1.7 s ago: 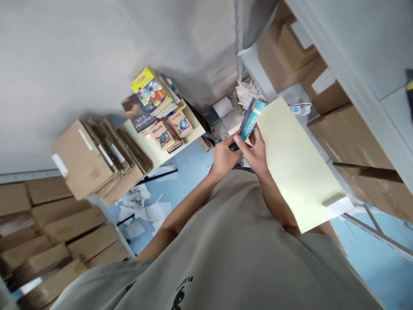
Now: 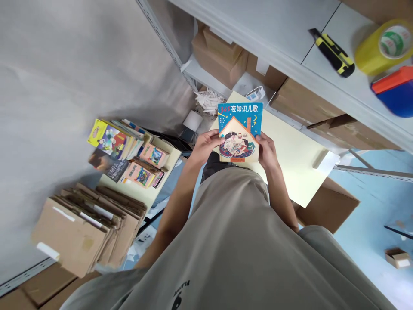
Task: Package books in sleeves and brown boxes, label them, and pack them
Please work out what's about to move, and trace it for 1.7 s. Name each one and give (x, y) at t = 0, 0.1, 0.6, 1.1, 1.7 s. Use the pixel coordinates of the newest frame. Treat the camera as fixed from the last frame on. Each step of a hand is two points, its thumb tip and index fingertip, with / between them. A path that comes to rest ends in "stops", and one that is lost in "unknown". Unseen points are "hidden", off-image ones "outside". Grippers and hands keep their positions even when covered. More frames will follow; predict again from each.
blue children's book: (239, 132) (239, 131) (235, 140) (237, 133) (237, 135)
left hand: (228, 140)/(226, 135) (229, 140)/(227, 135) (226, 138)/(218, 134) (218, 134)/(221, 124) (228, 137)/(221, 148)
right hand: (254, 134)/(246, 134) (253, 134)/(246, 132) (243, 145)/(247, 133) (257, 133)/(251, 122) (253, 136)/(248, 139)

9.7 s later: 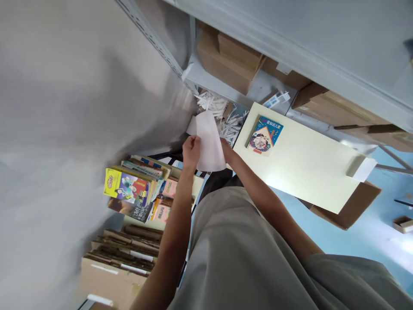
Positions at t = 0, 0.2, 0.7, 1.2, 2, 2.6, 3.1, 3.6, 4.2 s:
blue children's book: (265, 135) (265, 135) (265, 135) (265, 135) (265, 135) (265, 135) (255, 130) (265, 123) (285, 111)
translucent white foam wrap sheet: (209, 142) (227, 144) (281, 164) (278, 160) (283, 163) (281, 162) (283, 161) (282, 164) (277, 153)
left hand: (198, 136)/(200, 141) (214, 137)/(215, 139) (251, 147)/(253, 147) (254, 148)/(255, 147) (266, 155)/(263, 146) (259, 154)/(259, 145) (259, 131)/(251, 121) unknown
right hand: (205, 135)/(207, 141) (232, 138)/(233, 141) (313, 167)/(307, 171) (296, 173)/(298, 166) (296, 178)/(299, 168) (280, 163)/(278, 159) (260, 151)/(257, 148) (257, 150)/(255, 145) (266, 160)/(264, 153)

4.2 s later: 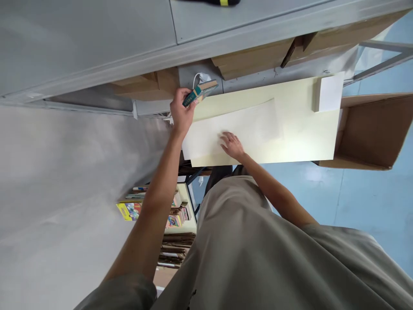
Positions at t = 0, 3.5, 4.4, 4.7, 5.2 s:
blue children's book: (199, 93) (252, 127) (250, 128) (245, 125) (233, 134)
translucent white foam wrap sheet: (232, 131) (247, 128) (246, 129) (243, 126) (231, 134)
left hand: (200, 95)/(189, 92) (249, 133)/(242, 133) (243, 134)/(239, 130) (249, 144)/(246, 134) (242, 150)/(237, 141)
right hand: (222, 144)/(220, 137) (259, 131)/(258, 124) (255, 123)/(261, 122) (245, 125)/(247, 113) (214, 116)/(222, 115)

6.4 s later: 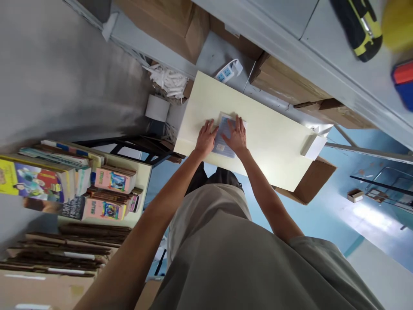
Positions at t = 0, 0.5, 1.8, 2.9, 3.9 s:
yellow and black utility knife: (357, 24) (357, 24) (246, 144) (220, 123) (218, 128)
left hand: (215, 138)/(220, 127) (226, 129)/(231, 113) (217, 135)/(218, 120) (219, 135)/(223, 117) (220, 134)/(224, 118)
right hand: (223, 135)/(227, 119) (241, 137)/(245, 115) (245, 151)/(246, 142) (217, 132)/(224, 117) (215, 136)/(221, 122)

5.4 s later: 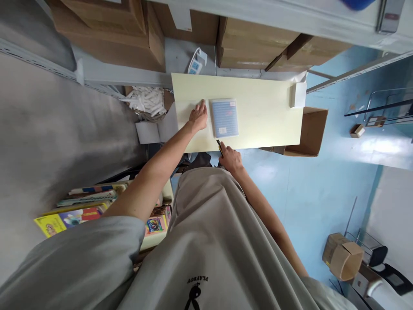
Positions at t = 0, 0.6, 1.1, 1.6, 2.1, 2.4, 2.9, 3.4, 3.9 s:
blue children's book: (225, 119) (225, 119) (225, 119) (225, 119) (227, 118) (226, 118) (246, 112) (260, 104) (239, 90)
translucent white foam wrap sheet: (224, 119) (224, 119) (224, 119) (224, 119) (226, 118) (225, 119) (242, 112) (255, 104) (238, 90)
yellow and black utility knife: (221, 150) (251, 90) outside outside stops
left hand: (214, 125)/(207, 103) (215, 113)/(215, 94) (250, 1)/outside (211, 114)/(206, 108) (225, 128)/(216, 121) (226, 127)/(220, 121) (223, 109)/(220, 109) (249, 109)/(236, 113) (234, 110)/(230, 107)
right hand: (223, 155)/(221, 142) (253, 103)/(253, 84) outside (246, 56)/(234, 55) (236, 119)/(235, 118) unknown

